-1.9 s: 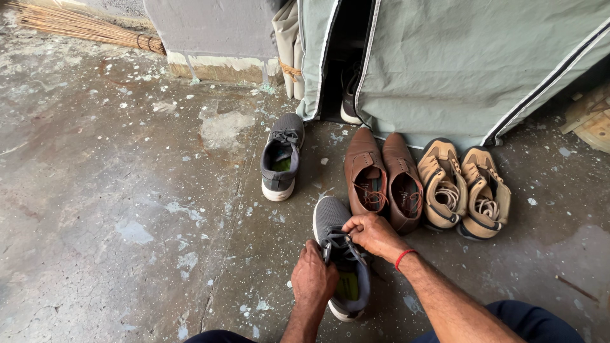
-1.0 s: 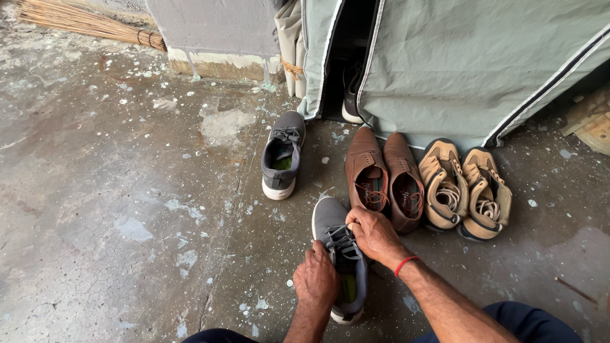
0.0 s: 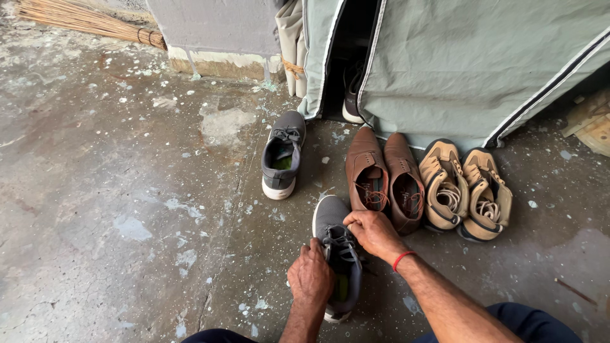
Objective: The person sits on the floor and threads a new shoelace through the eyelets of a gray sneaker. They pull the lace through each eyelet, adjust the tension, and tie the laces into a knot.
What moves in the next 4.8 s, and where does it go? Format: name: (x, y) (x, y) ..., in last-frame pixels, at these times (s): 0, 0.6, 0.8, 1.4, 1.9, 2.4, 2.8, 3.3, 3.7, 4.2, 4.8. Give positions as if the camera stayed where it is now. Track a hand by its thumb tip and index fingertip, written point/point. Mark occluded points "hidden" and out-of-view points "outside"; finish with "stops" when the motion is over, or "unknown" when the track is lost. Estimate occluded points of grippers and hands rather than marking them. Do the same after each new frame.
left hand: (316, 257)/(313, 244) (319, 260)/(315, 249) (320, 260)/(315, 251) (320, 259)/(315, 250) (323, 265)/(313, 246) (314, 266)/(311, 251) (309, 267)/(307, 257) (308, 267)/(307, 260) (316, 267)/(314, 260) (333, 270)/(323, 251) (332, 254)/(322, 249)
right hand: (351, 225)/(346, 223) (345, 229)/(347, 228) (346, 227)/(350, 228) (349, 219)/(352, 224) (351, 252)/(362, 233) (373, 256)/(378, 245) (381, 252)/(385, 243) (381, 254)/(386, 244) (379, 253)/(384, 244) (376, 255)/(382, 246) (369, 249)/(377, 240)

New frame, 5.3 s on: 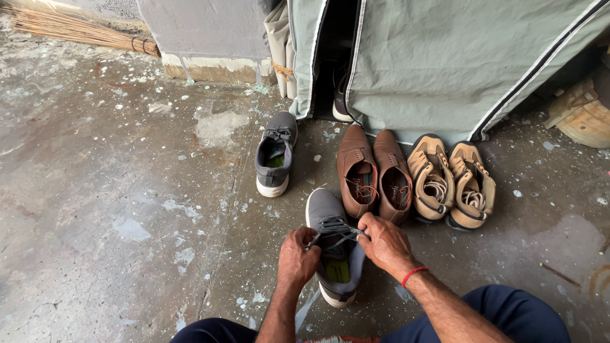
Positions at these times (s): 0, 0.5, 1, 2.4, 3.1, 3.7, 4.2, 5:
left hand: (313, 251)/(313, 234) (315, 250)/(315, 239) (317, 251)/(317, 236) (316, 240)/(322, 237) (319, 236)/(318, 235) (318, 234)/(320, 233) (318, 235)/(321, 235) (342, 227)/(338, 224)
right hand: (360, 238)/(363, 228) (359, 238)/(363, 229) (359, 239)/(363, 229) (356, 241)/(359, 231) (349, 235)/(349, 226) (336, 232)/(332, 230) (344, 228)/(348, 229) (347, 223)/(348, 228)

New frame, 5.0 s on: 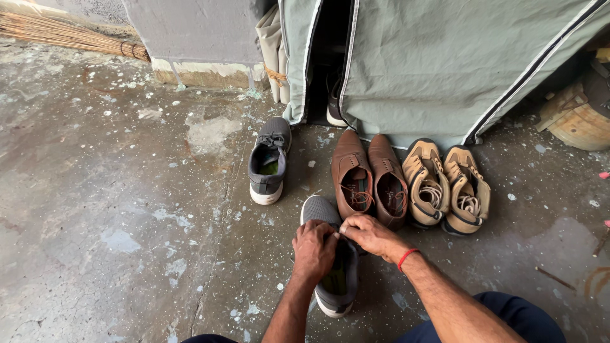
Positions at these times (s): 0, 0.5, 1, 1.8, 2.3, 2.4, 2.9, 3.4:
left hand: (338, 235)/(334, 232) (336, 236)/(334, 232) (336, 238)/(338, 234) (337, 235)/(336, 230) (323, 235)/(323, 230) (315, 238)/(314, 238) (314, 253)/(310, 255) (334, 247)/(334, 248)

